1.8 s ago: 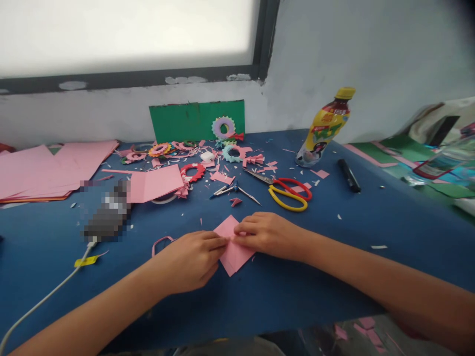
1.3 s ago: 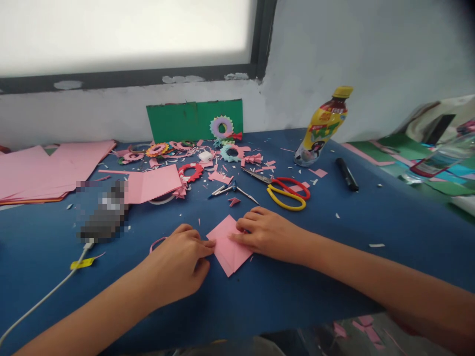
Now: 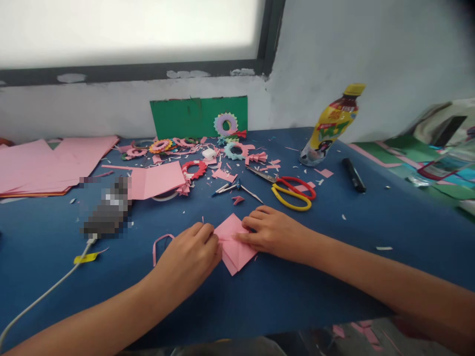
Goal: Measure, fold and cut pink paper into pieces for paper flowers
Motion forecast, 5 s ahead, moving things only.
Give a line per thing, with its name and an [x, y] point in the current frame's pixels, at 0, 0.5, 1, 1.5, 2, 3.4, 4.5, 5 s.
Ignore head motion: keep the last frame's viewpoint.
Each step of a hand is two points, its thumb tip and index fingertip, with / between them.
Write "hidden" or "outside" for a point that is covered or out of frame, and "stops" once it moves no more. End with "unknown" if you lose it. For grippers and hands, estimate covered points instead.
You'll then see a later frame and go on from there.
left hand: [220, 247]/[216, 251] [227, 264]/[237, 249] [232, 260]/[232, 246] [229, 254]/[233, 254] [233, 254]/[235, 249] [227, 269]/[239, 260] [223, 275]/[238, 267] [225, 267]/[240, 263]
right hand: [245, 241]/[234, 238] [255, 240]/[245, 236] [253, 262]/[241, 234] [253, 244]/[249, 248] [246, 233]/[250, 238] stops

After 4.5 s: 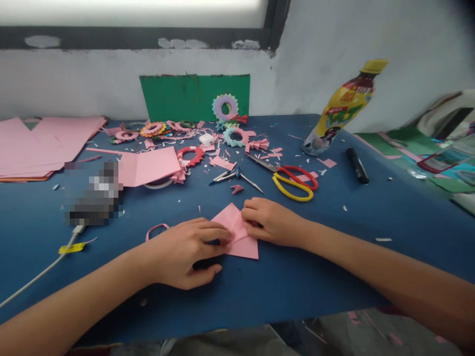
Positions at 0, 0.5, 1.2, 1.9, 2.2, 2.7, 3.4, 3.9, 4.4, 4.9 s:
pink paper square with diagonal crease: [234, 222] [235, 222] [236, 224] [238, 221] [237, 221] [239, 222] [237, 225] [242, 232] [240, 226] [241, 228]
left hand: [220, 266]/[235, 258] [222, 258]/[237, 254] [228, 261]/[231, 257] [237, 242]/[237, 243] [236, 248]/[238, 248] [231, 240]/[240, 233] [237, 250]/[239, 228] [232, 235]/[235, 234] [229, 226]/[232, 214] [226, 237]/[237, 238]
right hand: [246, 223]/[250, 229] [245, 224]/[249, 229] [252, 242]/[256, 243] [250, 240]/[249, 234] [249, 240]/[246, 240] [252, 238]/[250, 239] [254, 234]/[248, 231] [251, 231]/[260, 231] [251, 219]/[237, 214] [255, 223]/[246, 231]

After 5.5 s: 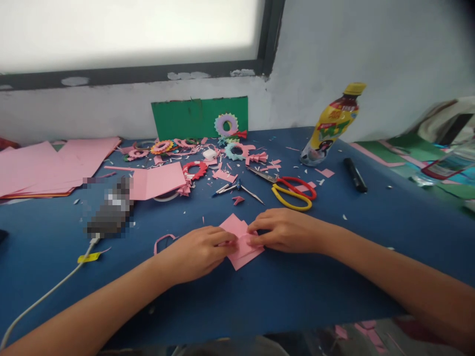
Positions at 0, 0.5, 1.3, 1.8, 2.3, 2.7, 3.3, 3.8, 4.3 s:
pink paper square with diagonal crease: [242, 241] [242, 242] [239, 239] [236, 228] [226, 209] [225, 211] [227, 215] [228, 219] [227, 220]
left hand: [228, 253]/[239, 252] [229, 256]/[238, 255] [212, 273]/[236, 255] [238, 232]/[239, 231] [224, 207]/[220, 210] [216, 210]/[219, 207] [217, 209]/[211, 215] [222, 220]/[223, 217] [224, 222]/[226, 219]
right hand: [258, 241]/[250, 245] [259, 244]/[252, 248] [275, 241]/[258, 247] [245, 232]/[241, 233] [229, 205]/[232, 216] [228, 202]/[223, 205] [233, 210]/[236, 212] [233, 214]/[226, 213] [233, 217]/[227, 216]

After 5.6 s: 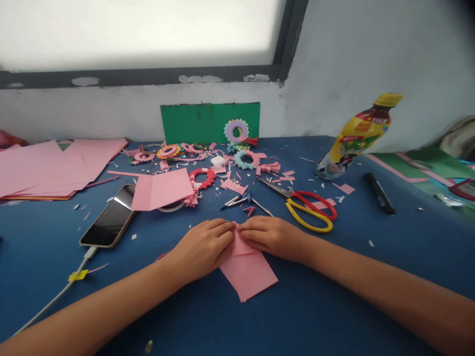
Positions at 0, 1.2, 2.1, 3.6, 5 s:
left hand: [236, 244]/[238, 239] [232, 254]/[242, 234] [229, 265]/[231, 252] [230, 249]/[236, 247] [231, 244]/[233, 249]
right hand: [245, 240]/[239, 239] [248, 246]/[237, 237] [245, 254]/[236, 231] [243, 236]/[247, 238] [244, 244]/[247, 243]

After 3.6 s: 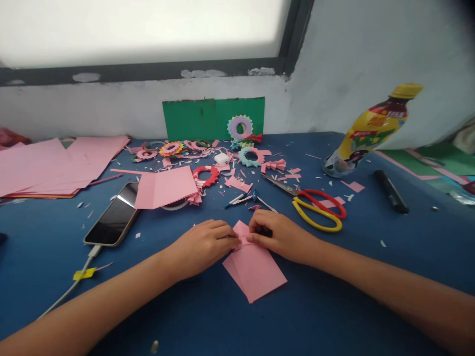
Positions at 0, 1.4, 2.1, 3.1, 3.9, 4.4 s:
left hand: [236, 249]/[242, 246] [237, 244]/[238, 248] [236, 237]/[227, 239] [232, 242]/[241, 243] [244, 239]/[245, 225] [242, 241]/[248, 223]

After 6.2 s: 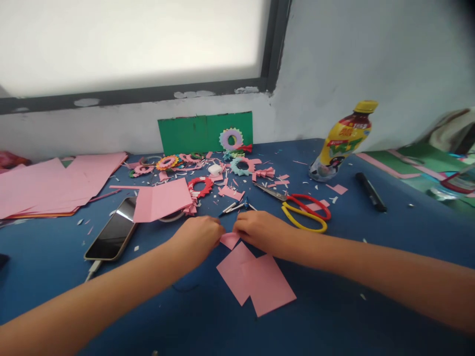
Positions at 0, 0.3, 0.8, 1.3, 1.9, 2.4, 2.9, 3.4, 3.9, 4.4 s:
pink paper square with diagonal crease: [230, 239] [231, 240] [229, 241] [230, 220] [240, 209] [242, 200] [242, 205] [239, 202] [239, 198] [241, 197]
left hand: [217, 238]/[220, 246] [209, 252]/[222, 244] [218, 234]/[220, 237] [233, 212]/[231, 221] [241, 208]/[241, 203] [241, 200]/[247, 196] [237, 197]/[241, 202] [236, 199]/[240, 206] [241, 195]/[241, 195] [240, 191]/[237, 194]
right hand: [240, 233]/[238, 238] [247, 241]/[239, 245] [239, 234]/[230, 234] [239, 218]/[236, 218] [240, 213]/[243, 205] [242, 198]/[237, 205] [239, 201]/[235, 210] [237, 203]/[236, 214] [238, 196]/[234, 201] [239, 196]/[238, 208]

